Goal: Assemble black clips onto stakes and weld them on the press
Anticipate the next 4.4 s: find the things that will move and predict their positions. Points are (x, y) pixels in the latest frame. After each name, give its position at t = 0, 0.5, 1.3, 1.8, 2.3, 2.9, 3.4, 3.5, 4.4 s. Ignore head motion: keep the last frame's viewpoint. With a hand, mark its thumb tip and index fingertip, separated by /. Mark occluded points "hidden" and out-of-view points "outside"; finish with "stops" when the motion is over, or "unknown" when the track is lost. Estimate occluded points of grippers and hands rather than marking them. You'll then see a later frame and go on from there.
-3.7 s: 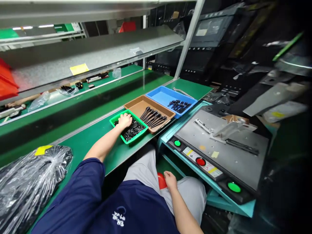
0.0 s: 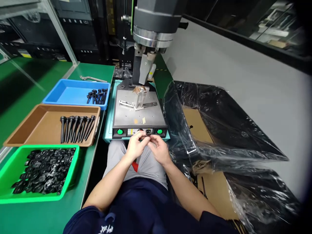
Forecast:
black plastic stake: (148, 135) (141, 134) (139, 159) (128, 154) (135, 152) (135, 153) (136, 152) (136, 152) (139, 151)
small black clip: hidden hidden hidden (125, 150) (134, 149) (135, 150) (136, 150) (135, 150) (139, 147)
left hand: (150, 138)/(151, 137) (140, 140)/(142, 138) (64, 166)/(67, 161) (123, 151)/(123, 147) (133, 150)/(130, 147) (132, 150)/(131, 147) (133, 150)/(132, 149) (134, 150)/(132, 149) (137, 149)/(136, 148)
right hand: (149, 141)/(150, 137) (139, 135)/(138, 132) (137, 147)/(135, 146) (128, 154)/(129, 162) (135, 153)/(136, 161) (135, 153)/(136, 162) (136, 153)/(134, 159) (136, 154)/(135, 161) (138, 152)/(138, 160)

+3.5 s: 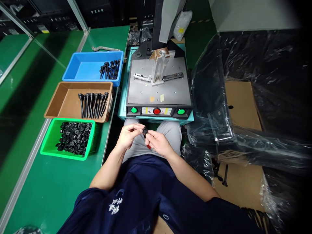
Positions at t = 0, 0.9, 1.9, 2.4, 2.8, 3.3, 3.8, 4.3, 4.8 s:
black plastic stake: (146, 133) (148, 132) (163, 113) (158, 64) stops
small black clip: (145, 131) (148, 129) (164, 103) (160, 48) (161, 51) (163, 51) (160, 50) stops
clear plastic film sheet: hidden hidden hidden hidden hidden hidden hidden (208, 135) (216, 132)
left hand: (144, 130)/(142, 129) (148, 130)/(147, 129) (168, 102)/(166, 100) (164, 48)/(161, 46) (163, 49)/(161, 46) (164, 48)/(162, 50) (193, 71)/(191, 70) (211, 115)/(205, 118) (219, 111)/(218, 112)
right hand: (146, 134)/(146, 141) (149, 133)/(149, 140) (166, 119)/(168, 110) (168, 123)/(167, 118) (169, 121)/(167, 117) (166, 125)/(165, 121) (200, 151)/(197, 145) (203, 151)/(198, 147) (194, 150)/(191, 147)

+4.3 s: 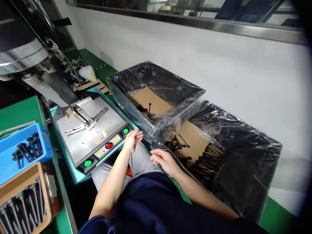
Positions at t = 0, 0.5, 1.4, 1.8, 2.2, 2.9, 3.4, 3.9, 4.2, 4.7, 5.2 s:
clear plastic film sheet: (148, 140) (149, 134) (137, 145) (108, 135) (48, 151) (42, 179) (42, 184) (62, 164) (72, 149) (81, 137) (82, 135)
left hand: (138, 128)/(139, 130) (140, 122)/(141, 123) (119, 131)/(118, 132) (57, 133)/(66, 144) unknown
right hand: (152, 156)/(150, 153) (149, 159)/(147, 157) (151, 161)/(147, 158) (113, 96)/(113, 103) (83, 85)/(85, 89) (93, 103)/(100, 91) (92, 116)/(100, 107) (88, 98)/(97, 105) (76, 115)/(87, 120) (72, 120)/(80, 122) (72, 117)/(82, 120)

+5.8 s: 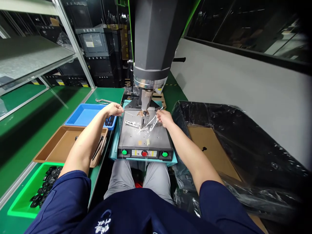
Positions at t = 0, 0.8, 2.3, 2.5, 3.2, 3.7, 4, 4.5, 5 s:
clear plastic film sheet: (140, 124) (142, 113) (143, 120) (142, 123) (146, 129) (144, 129) (145, 130) (144, 127) (147, 130)
left hand: (124, 113)/(122, 112) (128, 94)/(126, 98) (126, 101)/(125, 103) (127, 104)/(126, 106) (137, 127)/(136, 130) (131, 128)/(129, 127) (125, 125)/(126, 124) (124, 127)/(124, 125) (167, 158)/(168, 160)
right hand: (157, 110)/(157, 114) (157, 96)/(158, 102) (159, 106)/(159, 110) (159, 116)/(160, 120) (158, 128)/(160, 129) (156, 125)/(159, 127) (165, 128)/(167, 130) (161, 134)/(162, 134) (159, 135)/(160, 137)

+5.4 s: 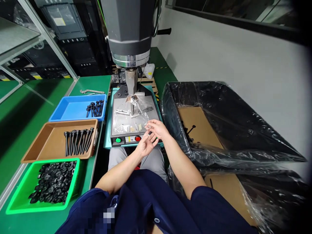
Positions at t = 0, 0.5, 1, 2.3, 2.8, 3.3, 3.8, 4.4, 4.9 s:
clear plastic film sheet: (136, 117) (137, 115) (137, 113) (135, 111) (134, 108) stops
left hand: (149, 132)/(151, 130) (144, 134)/(145, 133) (140, 135)/(140, 134) (127, 128)/(128, 130) (120, 114)/(120, 118) (117, 115)/(118, 119) (115, 101)/(123, 107) (114, 98)/(116, 98) (114, 101)/(116, 101)
right hand: (147, 123)/(149, 123) (151, 101)/(146, 105) (148, 91)/(147, 91) (146, 90)/(145, 94) (147, 88)/(146, 92) (143, 82)/(143, 86) (143, 82)/(143, 86) (144, 81)/(144, 85) (145, 86)/(145, 89)

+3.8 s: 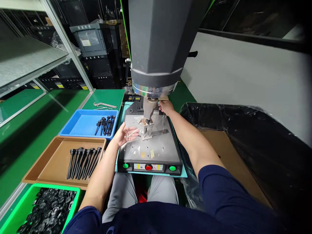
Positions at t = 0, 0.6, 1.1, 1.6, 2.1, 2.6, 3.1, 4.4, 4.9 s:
left hand: (127, 122)/(135, 129) (127, 118)/(128, 118) (126, 120)/(128, 120) (127, 117)/(128, 120) (128, 115)/(128, 118) (126, 114)/(128, 117) (125, 116)/(127, 117) (122, 113)/(125, 115) (122, 112)/(124, 115)
right hand: (159, 101)/(158, 106) (160, 100)/(160, 105) (160, 105)/(160, 109) (166, 105)/(166, 110) (170, 128)/(162, 131) (163, 128)/(166, 127) (168, 128)/(171, 127) (166, 126)/(166, 123) (167, 125)/(168, 122)

